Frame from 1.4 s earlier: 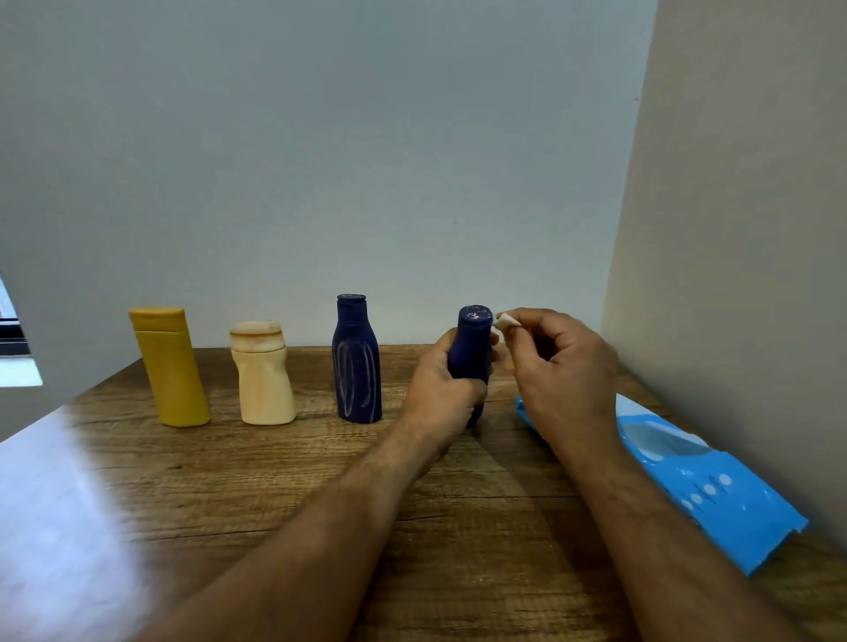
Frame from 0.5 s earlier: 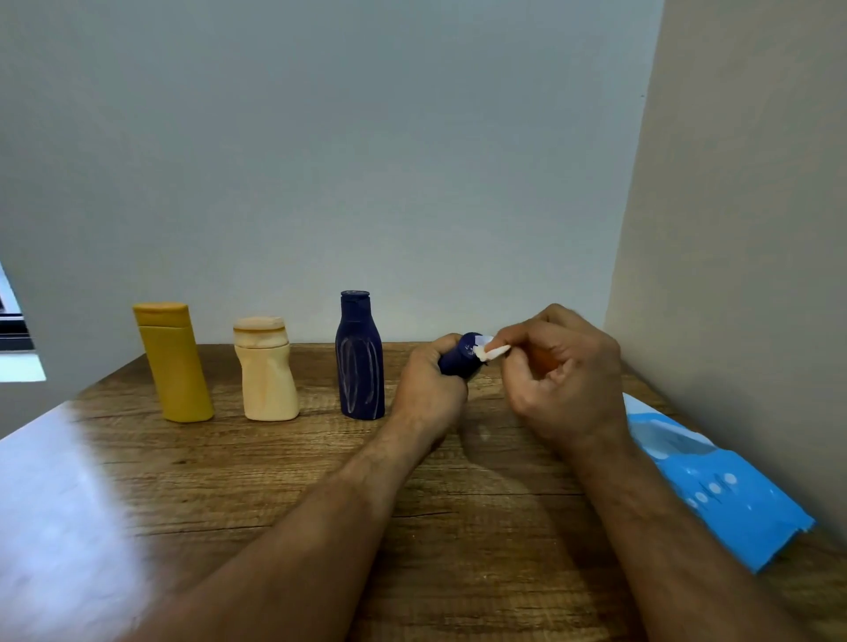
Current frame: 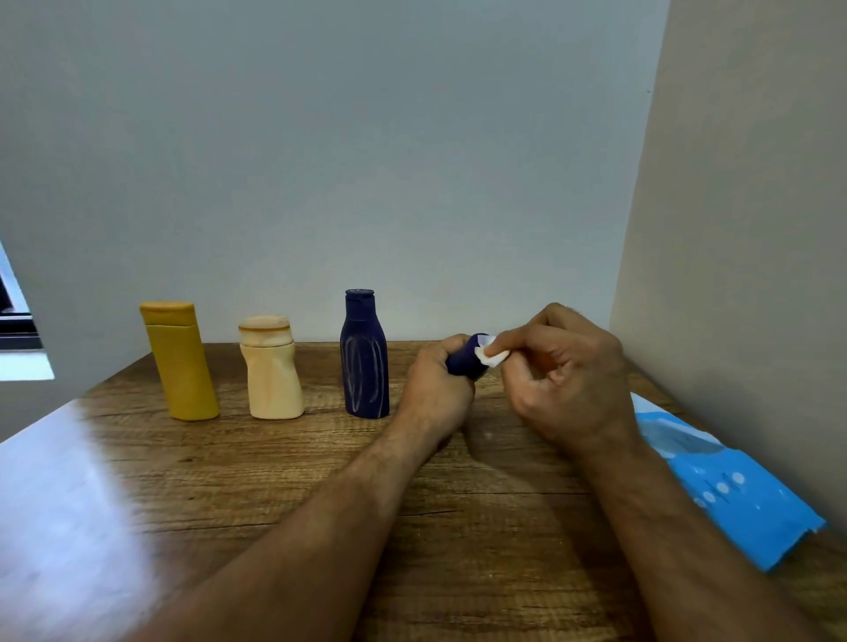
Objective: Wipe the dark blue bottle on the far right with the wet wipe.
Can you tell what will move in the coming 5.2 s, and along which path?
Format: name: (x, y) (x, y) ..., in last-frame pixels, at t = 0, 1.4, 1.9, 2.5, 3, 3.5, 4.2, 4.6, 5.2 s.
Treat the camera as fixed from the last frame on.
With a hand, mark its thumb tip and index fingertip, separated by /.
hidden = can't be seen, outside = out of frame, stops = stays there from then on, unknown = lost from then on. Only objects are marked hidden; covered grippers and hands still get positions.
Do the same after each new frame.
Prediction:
dark blue bottle with label: (462, 361) (464, 361) (468, 363) (473, 359) (474, 362) (489, 355) (494, 351) (487, 343) (493, 348)
folded white wet wipe: (491, 352) (502, 327) (491, 333) (501, 331) (495, 325) (497, 315) (482, 323) (508, 309) (514, 320)
left hand: (472, 384)/(496, 350) (470, 390)/(495, 352) (480, 387)/(500, 354) (483, 393)/(500, 345) (497, 389)/(495, 335) (525, 356)/(487, 302) (510, 363)/(501, 312) (515, 356)/(491, 295) (478, 317)/(482, 311)
right hand: (511, 351)/(492, 339) (526, 333)/(497, 312) (513, 329)/(490, 313) (510, 334)/(492, 316) (497, 334)/(490, 308) (506, 324)/(499, 299) (484, 333)/(485, 308) (518, 317)/(517, 295) (517, 316)/(511, 306)

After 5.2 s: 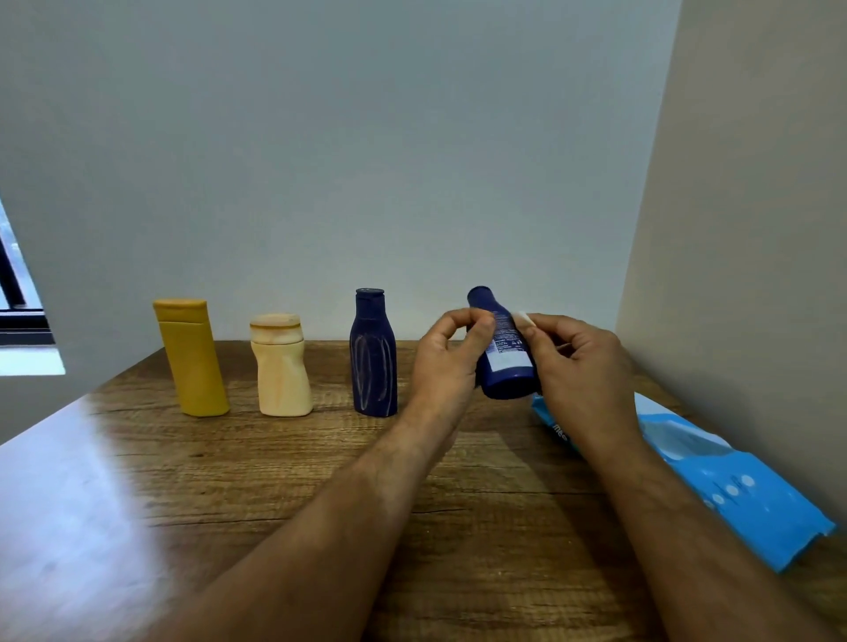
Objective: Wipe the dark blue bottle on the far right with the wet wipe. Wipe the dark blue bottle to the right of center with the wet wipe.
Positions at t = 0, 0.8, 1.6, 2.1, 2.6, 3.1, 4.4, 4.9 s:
dark blue bottle with label: (503, 348) (493, 360) (485, 352) (482, 351) (486, 350) (484, 349) (462, 322) (462, 322)
plain dark blue bottle: (373, 353) (373, 353) (373, 353) (373, 353) (373, 353) (373, 353) (375, 346) (390, 347)
folded white wet wipe: (524, 320) (507, 337) (511, 349) (502, 361) (501, 361) (497, 357) (422, 327) (413, 341)
left hand: (489, 317)/(492, 311) (470, 332)/(489, 317) (487, 393)/(466, 313) (477, 371)/(473, 329) (479, 384)/(472, 333) (485, 398)/(466, 347) (407, 358)/(349, 307) (422, 354)/(383, 329)
right hand: (528, 316)/(522, 306) (514, 333)/(504, 324) (514, 347)/(513, 336) (505, 362)/(501, 348) (506, 361)/(501, 348) (503, 356)/(498, 343) (429, 326)/(419, 313) (422, 342)/(413, 324)

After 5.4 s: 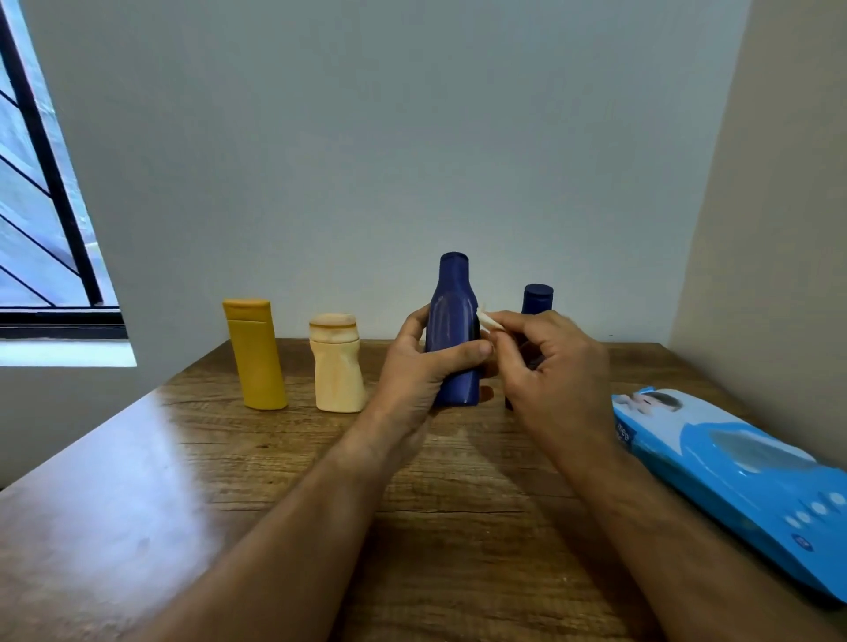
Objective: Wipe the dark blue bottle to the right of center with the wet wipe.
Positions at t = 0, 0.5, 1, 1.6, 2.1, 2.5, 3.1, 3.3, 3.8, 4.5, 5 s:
plain dark blue bottle: (453, 331) (447, 330) (440, 334) (435, 339) (441, 345) (462, 361) (458, 355) (446, 348) (441, 346) (461, 350) (464, 354)
folded white wet wipe: (488, 320) (454, 372) (442, 388) (440, 392) (435, 404) (457, 354) (450, 371) (440, 396) (435, 410) (449, 365) (448, 381)
left hand: (497, 352)/(458, 305) (430, 308)/(446, 291) (422, 310)/(450, 308) (418, 314)/(452, 317) (429, 320)/(458, 333) (461, 334)/(484, 330) (448, 327)/(482, 341) (424, 322)/(463, 337) (430, 312)/(460, 332) (434, 316)/(483, 338) (442, 322)/(480, 339)
right hand: (497, 330)/(490, 305) (464, 380)/(450, 364) (453, 397)/(433, 386) (450, 397)/(432, 384) (442, 412)/(429, 407) (465, 366)/(453, 349) (460, 379)/(445, 363) (452, 398)/(432, 388) (449, 410)/(430, 409) (462, 372)/(447, 353) (460, 389)/(444, 377)

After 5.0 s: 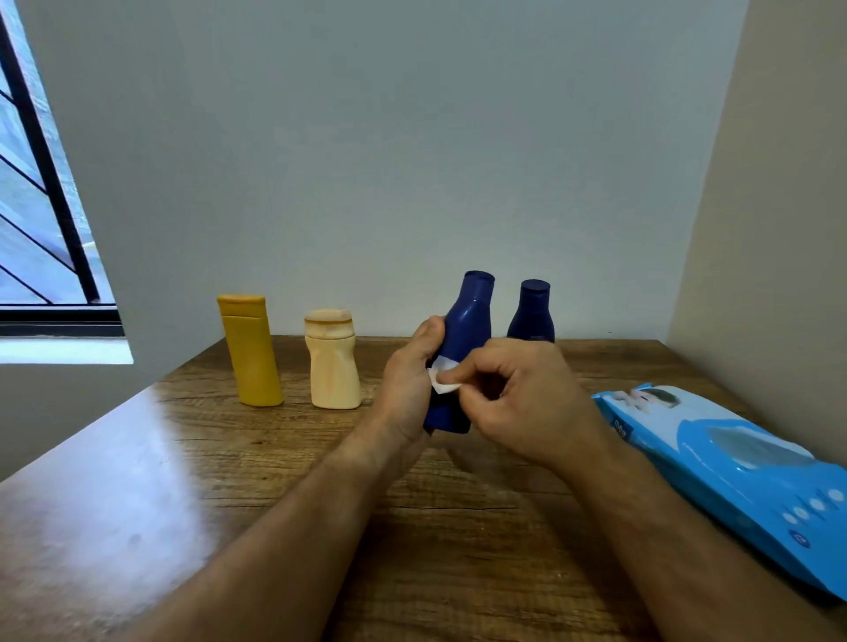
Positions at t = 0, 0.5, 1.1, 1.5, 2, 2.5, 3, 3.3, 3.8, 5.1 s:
plain dark blue bottle: (461, 349) (463, 354) (441, 338) (460, 359) (464, 365) (470, 361) (473, 370) (452, 353) (457, 351) (447, 355)
folded white wet wipe: (443, 376) (451, 362) (444, 373) (475, 315) (466, 329) (474, 321) (479, 318) (439, 391) (467, 321) (433, 409)
left hand: (437, 317)/(476, 334) (442, 321)/(476, 337) (430, 308)/(449, 315) (442, 331)/(478, 341) (451, 319)/(493, 338) (440, 319)/(488, 335) (451, 319)/(492, 343) (423, 311)/(471, 338) (443, 312)/(478, 322) (421, 317)/(465, 349)
right hand: (455, 384)/(439, 372) (463, 376)/(449, 359) (452, 376)/(440, 369) (482, 327)/(475, 314) (474, 341)/(460, 323) (485, 333)/(473, 309) (488, 325)/(477, 306) (453, 391)/(430, 382) (474, 326)/(465, 314) (450, 400)/(422, 397)

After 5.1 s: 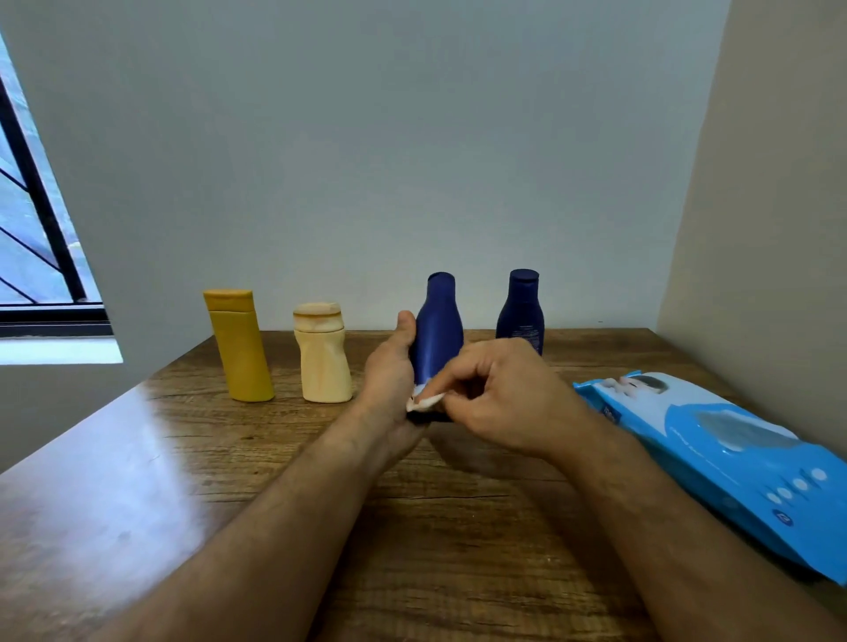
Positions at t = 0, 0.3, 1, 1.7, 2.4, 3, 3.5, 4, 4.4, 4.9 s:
plain dark blue bottle: (437, 347) (465, 362) (449, 336) (445, 334) (426, 358) (425, 349) (427, 358) (423, 344) (440, 338) (429, 344)
folded white wet wipe: (422, 400) (486, 292) (461, 290) (463, 297) (445, 321) (440, 342) (445, 339) (461, 332) (477, 319) (449, 332)
left hand: (410, 309)/(455, 340) (443, 309)/(489, 338) (475, 360)/(477, 297) (477, 356)/(472, 306) (443, 331)/(447, 317) (404, 313)/(412, 300) (415, 342)/(438, 310) (385, 337)/(428, 335) (466, 374)/(472, 305) (456, 366)/(456, 337)
right hand: (439, 390)/(411, 388) (495, 302)/(485, 279) (482, 301)/(467, 279) (483, 307)/(468, 290) (451, 323)/(442, 322) (437, 342)/(436, 347) (450, 342)/(437, 336) (466, 338)/(448, 322) (481, 321)/(466, 309) (462, 340)/(454, 326)

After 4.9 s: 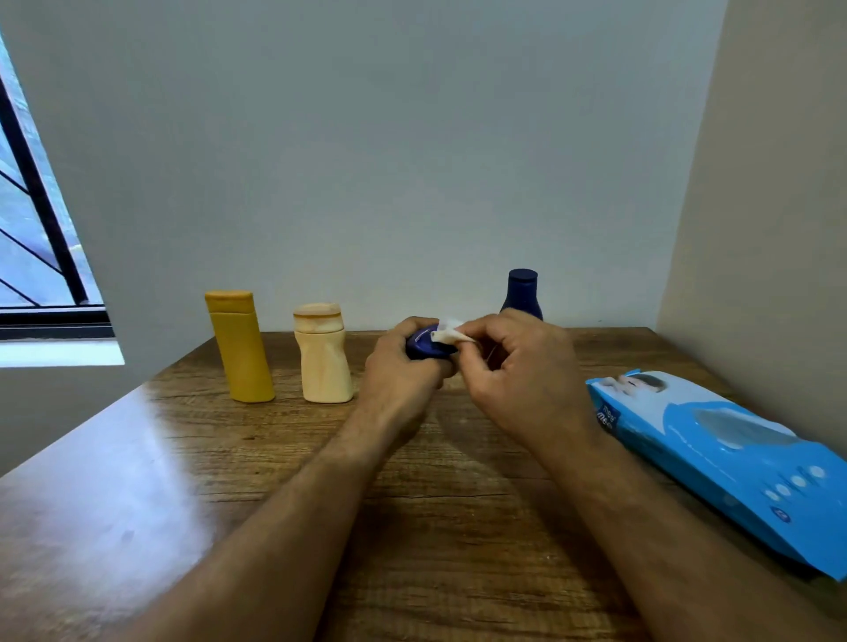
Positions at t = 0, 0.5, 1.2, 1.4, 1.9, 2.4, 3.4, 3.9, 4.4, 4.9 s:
plain dark blue bottle: (429, 344) (434, 346) (431, 360) (441, 329) (441, 333) (431, 332) (444, 342) (430, 340) (426, 333) (426, 333)
folded white wet wipe: (449, 332) (456, 326) (427, 337) (432, 340) (430, 330) (446, 320) (497, 284) (454, 318) (467, 310) (455, 324)
left hand: (456, 366)/(456, 337) (456, 358)/(453, 327) (456, 349)/(457, 334) (449, 342)/(445, 311) (456, 345)/(463, 336) (460, 350)/(460, 317) (455, 377)/(449, 309) (444, 372)/(449, 322) (437, 366)/(440, 321) (440, 363)/(441, 325)
right hand: (461, 340)/(453, 326) (463, 339)/(459, 326) (437, 354)/(421, 333) (444, 350)/(431, 331) (443, 343)/(432, 326) (457, 330)/(446, 313) (497, 290)/(493, 274) (466, 323)/(453, 309) (475, 310)/(468, 296) (466, 323)/(455, 311)

